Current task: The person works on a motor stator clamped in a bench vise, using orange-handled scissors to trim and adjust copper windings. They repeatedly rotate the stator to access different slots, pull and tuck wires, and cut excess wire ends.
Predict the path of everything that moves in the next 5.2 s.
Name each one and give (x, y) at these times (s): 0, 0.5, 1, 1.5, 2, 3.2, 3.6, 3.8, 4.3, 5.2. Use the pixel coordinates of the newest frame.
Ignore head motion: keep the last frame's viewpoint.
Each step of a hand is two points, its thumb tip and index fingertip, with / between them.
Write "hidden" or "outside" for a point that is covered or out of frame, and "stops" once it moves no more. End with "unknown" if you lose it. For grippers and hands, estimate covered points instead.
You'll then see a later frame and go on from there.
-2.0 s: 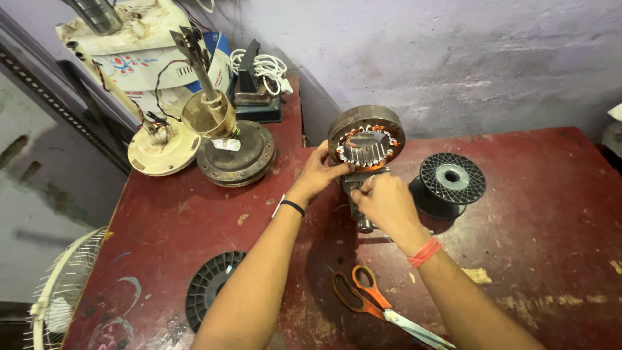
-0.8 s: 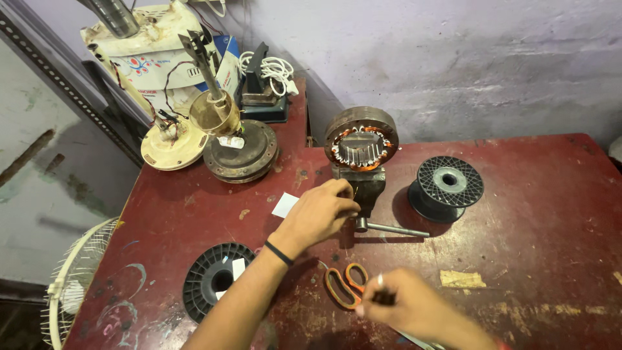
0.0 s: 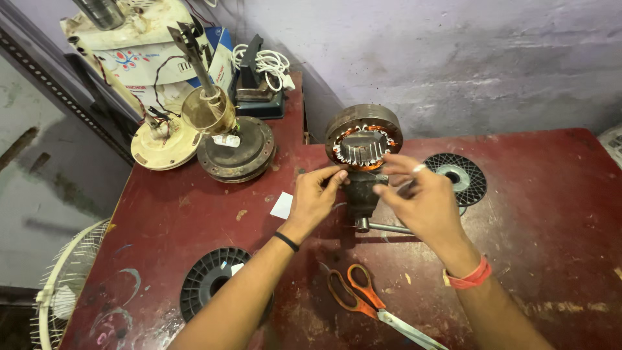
orange-handled scissors: (379, 312) (379, 312) (379, 312) (379, 312) (379, 312) (379, 312) (379, 312) (379, 312) (371, 309) (438, 190)
left hand: (345, 173)/(346, 169) (343, 179)/(335, 165) (333, 172)/(317, 147) (346, 164)/(331, 135) (336, 165)/(340, 137) (314, 139)/(341, 140) (312, 134)/(338, 140) (313, 149)/(340, 144) (315, 162)/(344, 146) (315, 154)/(342, 144)
right hand: (379, 188)/(387, 160) (363, 162)/(367, 158) (371, 156)/(375, 160) (375, 156)/(377, 159) (353, 158)/(350, 147) (340, 166)/(345, 158) (337, 167)/(342, 161) (340, 168)/(345, 163) (420, 345)/(416, 326) (401, 186)/(401, 184)

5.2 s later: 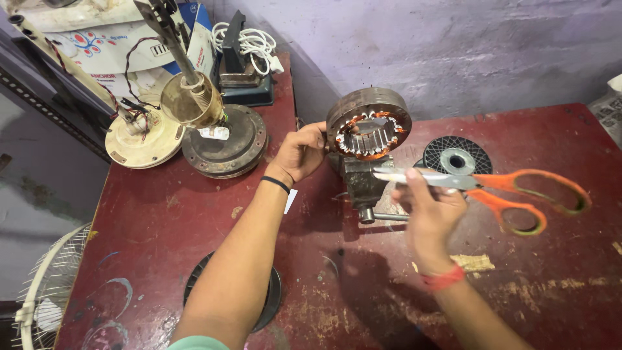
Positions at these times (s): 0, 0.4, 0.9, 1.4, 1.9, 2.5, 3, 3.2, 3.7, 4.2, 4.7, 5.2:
orange-handled scissors: (473, 183) (442, 162) (435, 155) (432, 168) (418, 197) (448, 209) (411, 260) (373, 278) (367, 284) stops
left hand: (318, 143)/(347, 130) (319, 145)/(345, 131) (331, 152)/(350, 131) (344, 155)/(351, 131) (344, 155)/(347, 128) (345, 154)/(345, 126) (347, 156)/(342, 126) (347, 155)/(338, 127) stops
right hand: (414, 174)/(413, 172) (388, 149)/(385, 153) (382, 146)/(378, 151) (379, 154)/(376, 153) (369, 166)/(371, 158) (398, 176)/(398, 170) (402, 300)/(407, 305) (402, 321)/(407, 317) (415, 162)/(396, 183) (364, 152)/(362, 164) (366, 152)/(361, 171) (359, 157)/(361, 171)

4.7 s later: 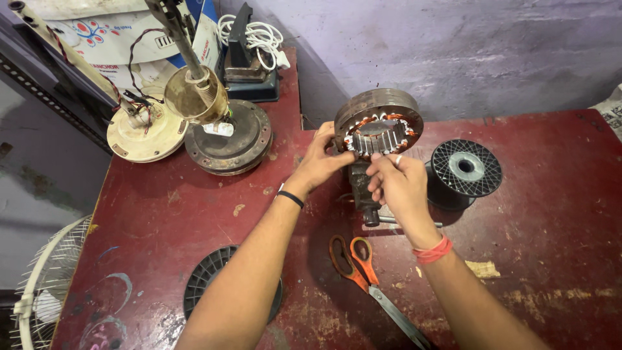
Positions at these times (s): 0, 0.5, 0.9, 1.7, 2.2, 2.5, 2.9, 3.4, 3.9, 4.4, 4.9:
left hand: (352, 157)/(350, 135) (351, 156)/(355, 131) (353, 157)/(361, 137) (353, 157)/(354, 133) (353, 160)/(355, 122) (352, 159)/(353, 119) (353, 159)/(353, 118) (353, 156)/(353, 117) (361, 159)/(361, 126) (361, 160)/(360, 130) (300, 299)/(281, 226)
right hand: (376, 155)/(370, 174) (369, 160)/(371, 175) (374, 170)/(375, 187) (379, 155)/(401, 99) (371, 158)/(377, 128) (371, 159)/(377, 126) (372, 158)/(376, 127) (372, 156)/(374, 127) (371, 158)/(373, 132) (372, 162)/(372, 131) (436, 190)/(438, 181)

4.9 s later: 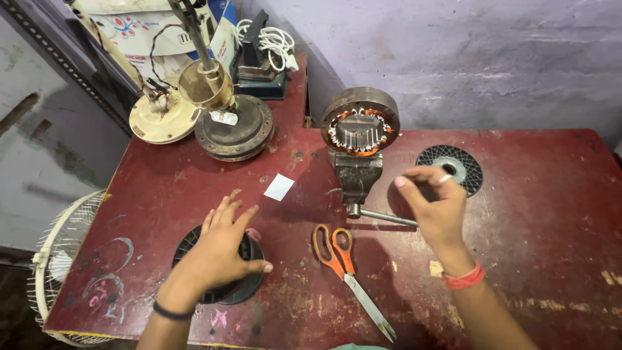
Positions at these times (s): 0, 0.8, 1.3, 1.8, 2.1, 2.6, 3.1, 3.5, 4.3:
left hand: (270, 265)/(261, 199) (346, 175)/(356, 162) (346, 164)/(344, 159) (339, 144)/(310, 133) (341, 144)/(317, 124) (342, 142)/(319, 124) (343, 145)/(325, 115) (345, 147)/(340, 117) (343, 149)/(337, 116)
right hand: (401, 178)/(407, 171) (363, 210)/(358, 210) (364, 182)/(363, 177) (385, 93)/(377, 97) (354, 114)/(342, 114) (369, 106)/(352, 102) (373, 105)/(337, 107) (371, 107)/(337, 107) (390, 107)/(355, 108)

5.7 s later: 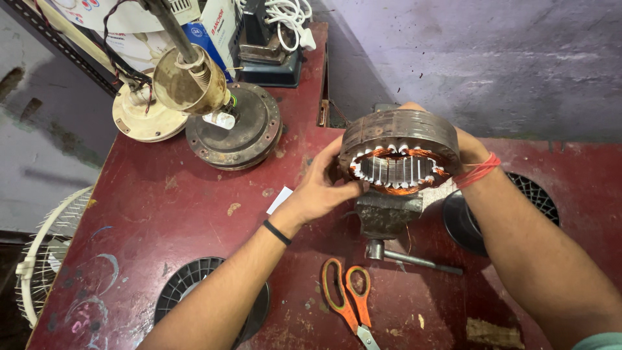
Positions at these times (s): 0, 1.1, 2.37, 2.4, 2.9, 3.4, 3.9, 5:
black wire spool with white labels: (211, 302) (211, 302) (211, 302) (211, 302) (211, 302) (211, 302) (231, 327) (181, 288)
left hand: (362, 188)/(360, 135) (363, 186)/(368, 153) (364, 190)/(370, 147) (363, 190)/(370, 147) (369, 183)/(370, 148) (264, 346)/(264, 230) outside/(228, 277) (190, 337)/(164, 237)
right hand: (419, 140)/(380, 124) (430, 137)/(396, 126) (418, 138)/(397, 127) (421, 141)/(398, 128) (513, 139)/(504, 150) outside/(454, 342) outside/(241, 333) outside

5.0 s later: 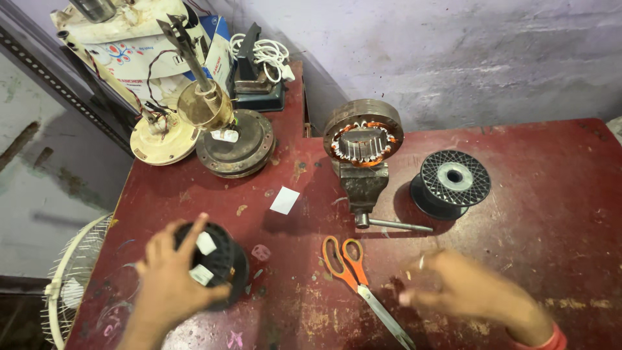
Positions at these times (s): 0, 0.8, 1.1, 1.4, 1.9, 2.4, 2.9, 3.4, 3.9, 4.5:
black wire spool with white labels: (210, 264) (226, 277) stops
left hand: (226, 291)/(200, 213) (367, 191)/(373, 172) (362, 182)/(363, 173) (352, 174)/(351, 169) (343, 166)/(340, 166) (342, 162)/(338, 167) (299, 142)/(310, 133) (321, 132)/(335, 135) (316, 135)/(338, 134) (316, 137)/(340, 132)
right hand: (400, 297)/(402, 272) (382, 209)/(384, 204) (390, 208)/(388, 205) (372, 150)/(376, 144) (354, 136)/(358, 134) (355, 131)/(358, 131) (353, 135)/(356, 133) (350, 134)/(355, 131) (341, 169)/(346, 161) (338, 168)/(343, 164)

